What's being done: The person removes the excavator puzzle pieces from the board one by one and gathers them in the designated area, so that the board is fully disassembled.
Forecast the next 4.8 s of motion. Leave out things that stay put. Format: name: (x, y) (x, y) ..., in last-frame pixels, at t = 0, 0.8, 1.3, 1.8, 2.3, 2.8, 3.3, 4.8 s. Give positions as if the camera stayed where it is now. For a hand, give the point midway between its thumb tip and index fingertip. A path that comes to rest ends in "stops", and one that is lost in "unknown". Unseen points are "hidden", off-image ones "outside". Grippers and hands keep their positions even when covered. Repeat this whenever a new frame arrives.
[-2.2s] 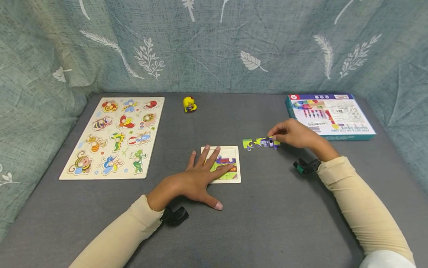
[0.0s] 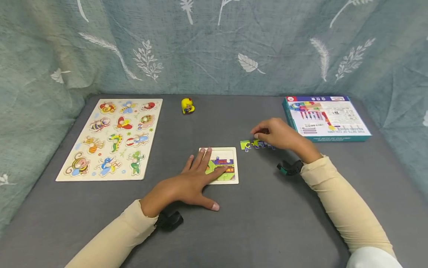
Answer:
left hand: (215, 184) (206, 186) (206, 186) unknown
right hand: (244, 135) (226, 140) (219, 143) (211, 145) (203, 150) (197, 153) (196, 153) (193, 155)

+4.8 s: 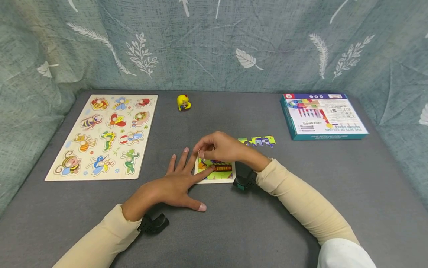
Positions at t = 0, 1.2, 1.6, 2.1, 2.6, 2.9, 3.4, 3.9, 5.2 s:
green and orange edge puzzle piece: (203, 163) (206, 160) (211, 157) (222, 153) (232, 151) (238, 150) (243, 153) (245, 154) (245, 159)
right hand: (190, 154) (197, 153) (202, 150) (211, 147) (222, 145) (227, 145) (231, 147) (234, 148) (227, 143)

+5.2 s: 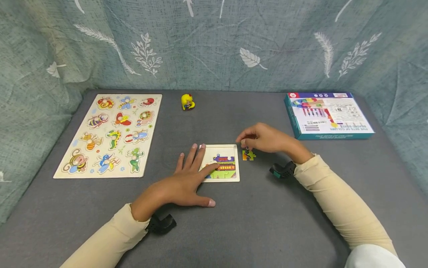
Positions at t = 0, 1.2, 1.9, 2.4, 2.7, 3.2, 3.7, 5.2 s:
purple and red center puzzle piece: (218, 162) (218, 162) (218, 162) (218, 162) (218, 160) (218, 160) (218, 159) (248, 152)
left hand: (210, 180) (221, 182) unknown
right hand: (231, 142) (213, 147) (210, 150) (210, 150) (208, 150) (210, 151) (209, 156) (235, 145)

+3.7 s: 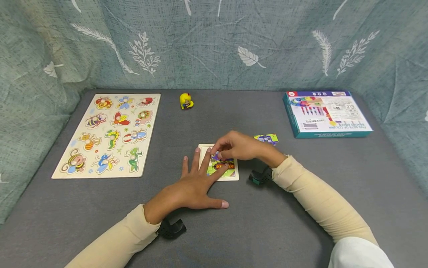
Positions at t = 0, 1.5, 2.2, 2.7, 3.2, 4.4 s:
purple and red center puzzle piece: (217, 159) (246, 151) (252, 152) (257, 152) stops
right hand: (207, 156) (233, 144) (241, 145) (246, 145) (249, 146) (250, 145)

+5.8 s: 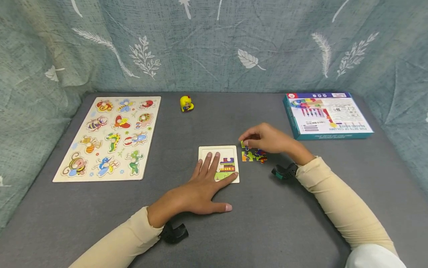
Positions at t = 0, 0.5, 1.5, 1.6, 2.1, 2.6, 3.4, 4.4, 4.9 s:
purple striped edge puzzle piece: (228, 162) (228, 162) (228, 162) (228, 162) (228, 162) (229, 162) (229, 161) (247, 156) (257, 154)
right hand: (233, 142) (226, 147) (216, 149) (217, 149) (216, 150) (216, 153) (220, 158) (236, 151) (246, 149)

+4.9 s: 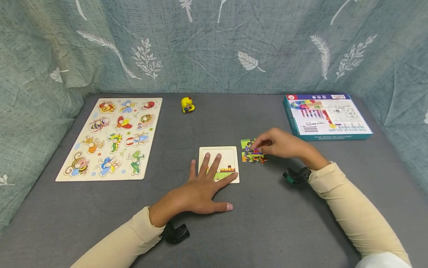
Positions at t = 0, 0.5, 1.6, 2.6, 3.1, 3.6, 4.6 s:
purple striped edge puzzle piece: (257, 154) (267, 148) (273, 154) (273, 155) stops
right hand: (246, 150) (257, 144) (261, 151) (260, 148) (250, 145) (226, 148) (202, 159)

